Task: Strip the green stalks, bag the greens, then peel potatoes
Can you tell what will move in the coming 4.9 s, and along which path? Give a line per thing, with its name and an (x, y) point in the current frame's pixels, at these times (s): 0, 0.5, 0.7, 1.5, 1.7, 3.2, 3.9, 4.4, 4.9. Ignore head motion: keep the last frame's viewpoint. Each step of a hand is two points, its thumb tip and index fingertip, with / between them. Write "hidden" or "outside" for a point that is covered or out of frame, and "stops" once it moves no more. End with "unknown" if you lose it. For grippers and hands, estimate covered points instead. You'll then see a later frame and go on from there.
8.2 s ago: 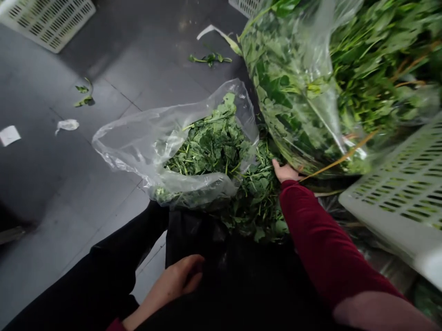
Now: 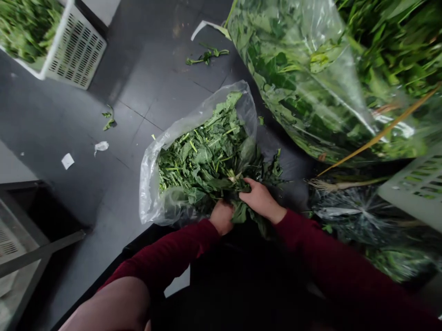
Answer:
clear plastic bag of leafy greens: (197, 154) (196, 167) (192, 165) (193, 153) (192, 152) (201, 152) (201, 152) (203, 159) (204, 162)
bunch of loose green leaves: (247, 195) (231, 166) hidden hidden hidden hidden hidden hidden hidden
left hand: (237, 215)/(241, 213) (227, 210)/(227, 210) (206, 172)/(204, 172) (186, 147)/(179, 144) (225, 174)/(225, 160) (277, 240)/(277, 240) (261, 187)/(262, 186) (209, 177)/(208, 173) (198, 212)/(195, 209)
right hand: (242, 193)/(236, 183) (229, 184)/(229, 174) (245, 165)/(242, 158) (260, 208)/(253, 206) (286, 200)/(278, 188) (311, 223)/(303, 212) (351, 242)/(330, 235) (314, 242)/(310, 238) (204, 176)/(214, 159)

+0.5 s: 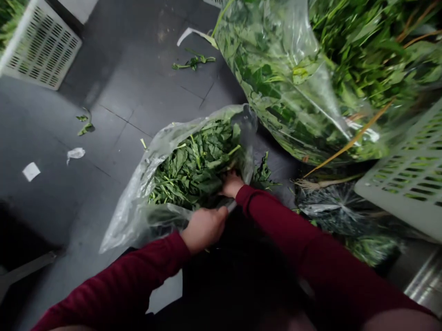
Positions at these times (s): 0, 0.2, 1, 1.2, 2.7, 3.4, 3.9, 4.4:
clear plastic bag of leafy greens: (186, 173) (182, 170) (182, 159) (181, 157) (191, 157) (191, 157) (193, 165) (195, 167)
left hand: (220, 216)/(220, 215) (197, 178)/(196, 178) (175, 153)/(168, 149) (217, 179)/(217, 165) (269, 240)/(269, 240) (252, 190)/(253, 189) (200, 183)/(199, 178) (190, 221)/(187, 217)
right hand: (221, 188)/(220, 179) (236, 169)/(233, 162) (251, 210)/(245, 209) (275, 201)/(268, 189) (299, 221)/(291, 211) (333, 235)/(316, 230) (303, 239)/(299, 236) (197, 183)/(206, 164)

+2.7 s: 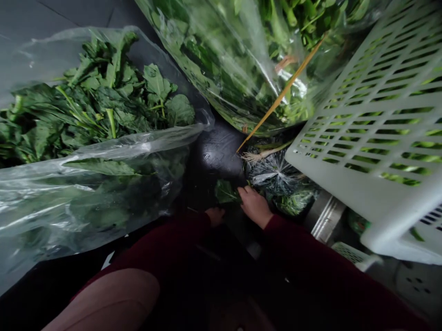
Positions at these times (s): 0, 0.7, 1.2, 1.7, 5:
clear plastic bag of leafy greens: (97, 147) (97, 147) (106, 157) (104, 162) (184, 241)
left hand: (222, 222)/(223, 221) (188, 181)/(189, 179) (99, 189)/(101, 180) (82, 251)/(88, 241) outside/(117, 321)
right hand: (245, 199)/(239, 191) (273, 204)/(261, 202) (246, 220)/(242, 218) (63, 197)/(86, 160) outside

